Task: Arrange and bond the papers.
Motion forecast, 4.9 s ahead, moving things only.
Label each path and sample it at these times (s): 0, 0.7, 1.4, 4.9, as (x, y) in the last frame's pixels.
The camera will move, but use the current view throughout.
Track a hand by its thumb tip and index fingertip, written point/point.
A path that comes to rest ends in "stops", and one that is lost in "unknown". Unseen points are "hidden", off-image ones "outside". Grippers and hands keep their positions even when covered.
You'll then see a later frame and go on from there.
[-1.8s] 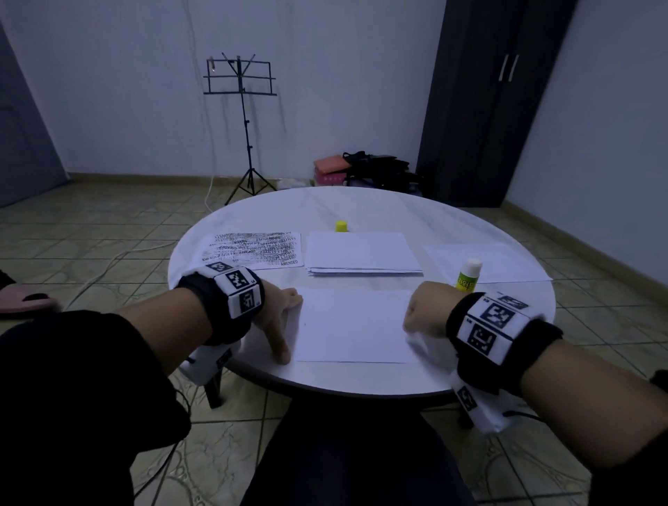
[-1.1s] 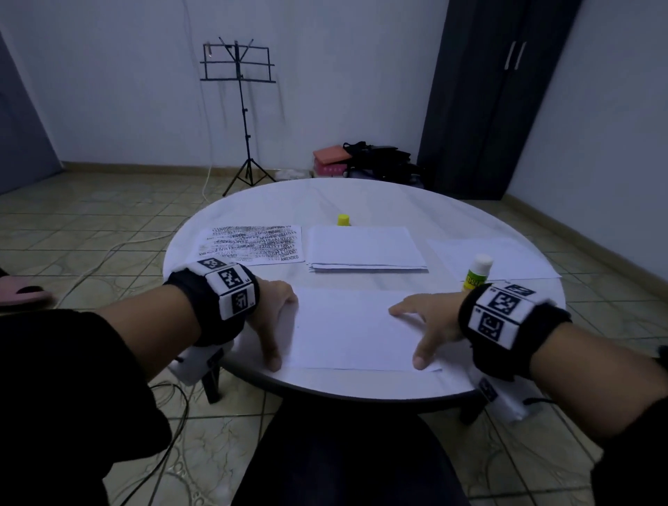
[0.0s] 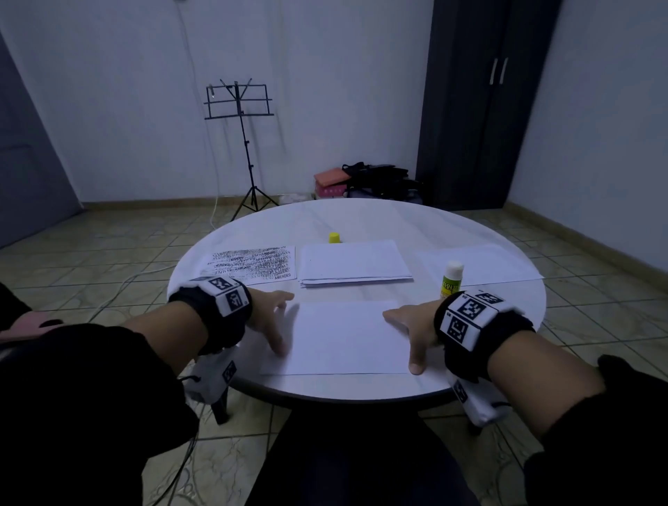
blank white paper sheet: (342, 337) (336, 338) (337, 243) (350, 256)
left hand: (286, 350)/(286, 293) (282, 338)/(294, 284) (304, 263)/(302, 243) (218, 267)/(217, 236)
right hand: (413, 372)/(394, 322) (413, 365)/(396, 329) (384, 261)/(385, 262) unknown

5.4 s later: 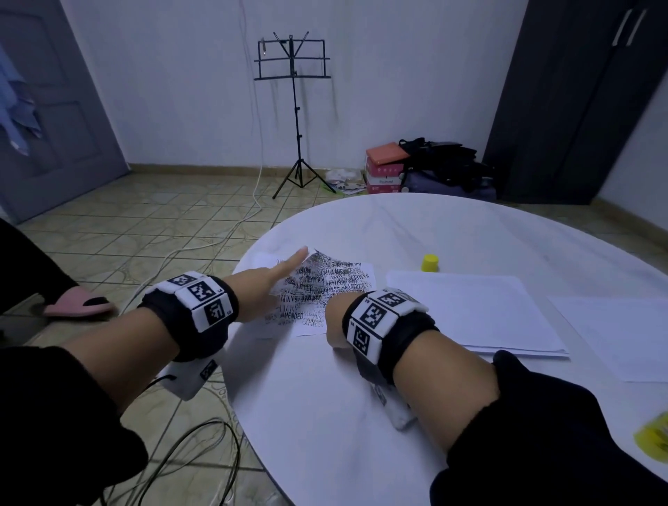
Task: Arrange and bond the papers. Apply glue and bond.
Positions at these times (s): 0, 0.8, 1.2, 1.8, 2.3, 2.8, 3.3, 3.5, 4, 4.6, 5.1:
densely stamped paper sheet: (316, 292) (320, 287) (324, 283) (310, 292) (318, 288) (313, 289) (318, 287) (331, 292) (461, 402) (498, 436) (498, 436)
yellow glue stick: (655, 435) (655, 435) (655, 435) (655, 435) (655, 435) (655, 435) (655, 435) (655, 435) (655, 435) (655, 435) (598, 375)
left hand: (275, 294)/(304, 244) (266, 278)/(298, 251) (280, 303)/(298, 284) (270, 314)/(274, 307) (270, 315)/(273, 306) (268, 321)/(276, 308) (279, 315)/(280, 300) (290, 313)/(292, 294) (402, 447)/(409, 385) (456, 503)/(440, 418) (447, 505)/(438, 439)
right hand: (341, 342)/(348, 335) (336, 332)/(337, 325) (338, 340)/(344, 340) (341, 314)/(337, 298) (312, 343)/(298, 322) (362, 283)/(382, 254) (379, 298)/(369, 299) (389, 314)/(387, 313) (588, 474)/(570, 455) (665, 487)/outside (587, 391)/(614, 414)

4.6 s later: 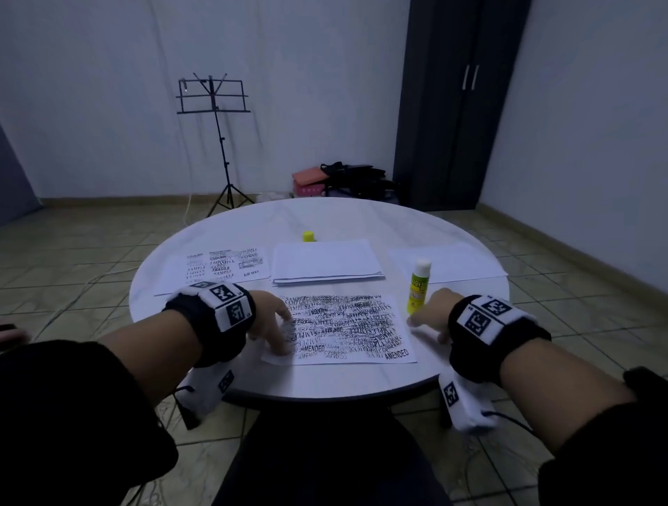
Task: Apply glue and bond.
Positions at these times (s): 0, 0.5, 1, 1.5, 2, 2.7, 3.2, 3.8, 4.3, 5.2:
yellow glue stick: (419, 287) (361, 261) (285, 276) (377, 273) (287, 294) (381, 320) (390, 290) (428, 281) (413, 277) (413, 277)
left hand: (289, 352)/(292, 317) (285, 357)/(291, 331) (286, 350)/(290, 328) (285, 359)/(290, 321) (281, 362)/(269, 295) (283, 366)/(295, 311) (281, 365)/(295, 309) (298, 340)/(295, 312) (363, 287)/(357, 267) (405, 261)/(400, 240)
right hand: (409, 323)/(429, 313) (362, 275)/(375, 284) (272, 270)/(295, 278) (368, 267)/(386, 275) (272, 287)/(290, 295) (371, 314)/(384, 314) (380, 288)/(395, 291) (425, 298)/(422, 289) (421, 300)/(410, 289) (443, 276)/(430, 264)

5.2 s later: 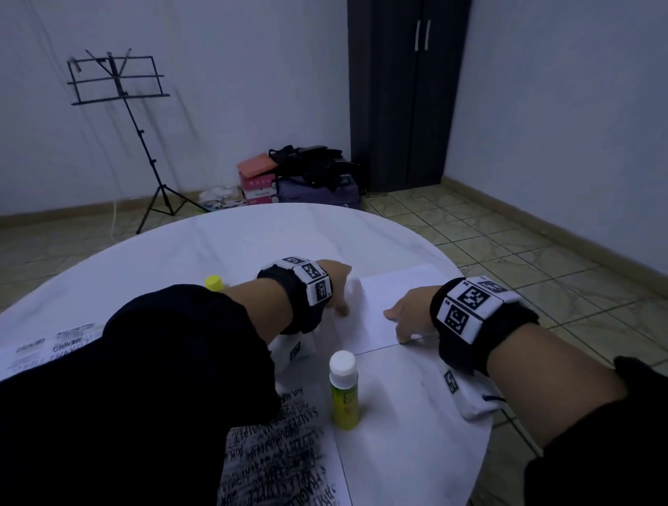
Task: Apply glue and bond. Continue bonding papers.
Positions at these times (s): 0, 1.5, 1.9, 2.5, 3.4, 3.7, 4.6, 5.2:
blank white paper sheet: (391, 304) (398, 303) (396, 301) (406, 293) (183, 324) outside outside outside
left hand: (349, 309)/(343, 273) (350, 321)/(364, 313) (355, 311)/(365, 307) (338, 312)/(356, 300) (138, 347)/(156, 314) outside/(101, 503) outside outside
right hand: (401, 335)/(384, 310) (399, 347)/(394, 312) (414, 316)/(395, 314) (430, 347)/(436, 315) (336, 311)/(352, 308) (314, 478)/(342, 472) outside outside

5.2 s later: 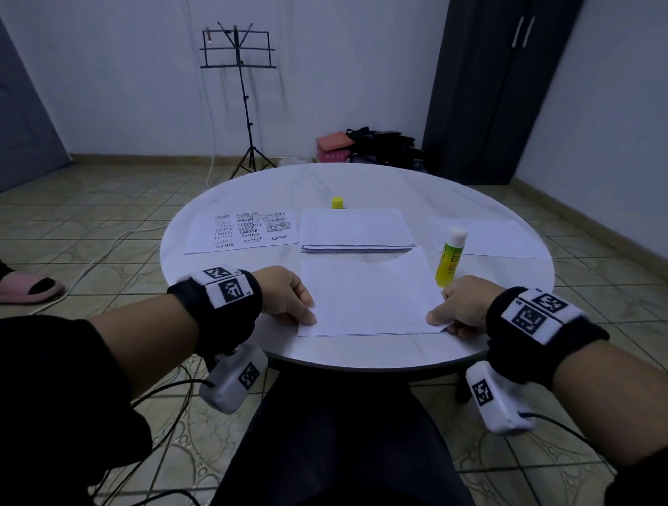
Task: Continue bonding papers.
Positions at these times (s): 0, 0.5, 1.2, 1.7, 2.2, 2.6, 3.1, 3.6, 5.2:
blank white paper sheet: (371, 296) (372, 296) (374, 298) (355, 301) (355, 301) (355, 301) (355, 301) (345, 304) (338, 225)
left hand: (312, 323)/(309, 306) (313, 322)/(309, 307) (315, 324)/(315, 299) (436, 322)/(412, 284) (314, 330)/(319, 272) (286, 343)/(298, 274) (283, 343)/(291, 278) (300, 310)/(292, 242) (314, 237)/(307, 225)
right hand: (430, 323)/(448, 318) (428, 321)/(453, 312) (437, 326)/(434, 299) (440, 327)/(435, 297) (445, 325)/(440, 300) (321, 330)/(301, 294) (414, 348)/(391, 283) (417, 348)/(386, 276) (371, 226)/(381, 223)

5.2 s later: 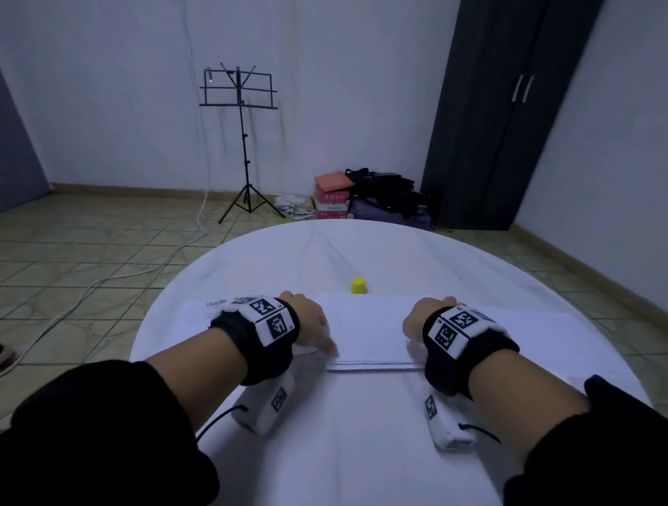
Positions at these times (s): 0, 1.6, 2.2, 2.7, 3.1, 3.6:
blank white paper sheet: (367, 329) (408, 326) stops
paper sheet with columns of stamped words: hidden (231, 323) (236, 324) (236, 316) (242, 338) (363, 414)
left hand: (337, 347)/(325, 322) (193, 329)/(185, 335) (207, 321)/(206, 321) (196, 331)/(201, 329) (213, 339)/(217, 334) (279, 406)/(274, 397)
right hand: (410, 332)/(418, 321) (264, 366)/(272, 360) (243, 364)/(241, 365) (255, 360)/(261, 348) (298, 297)/(315, 277) (437, 429)/(402, 405)

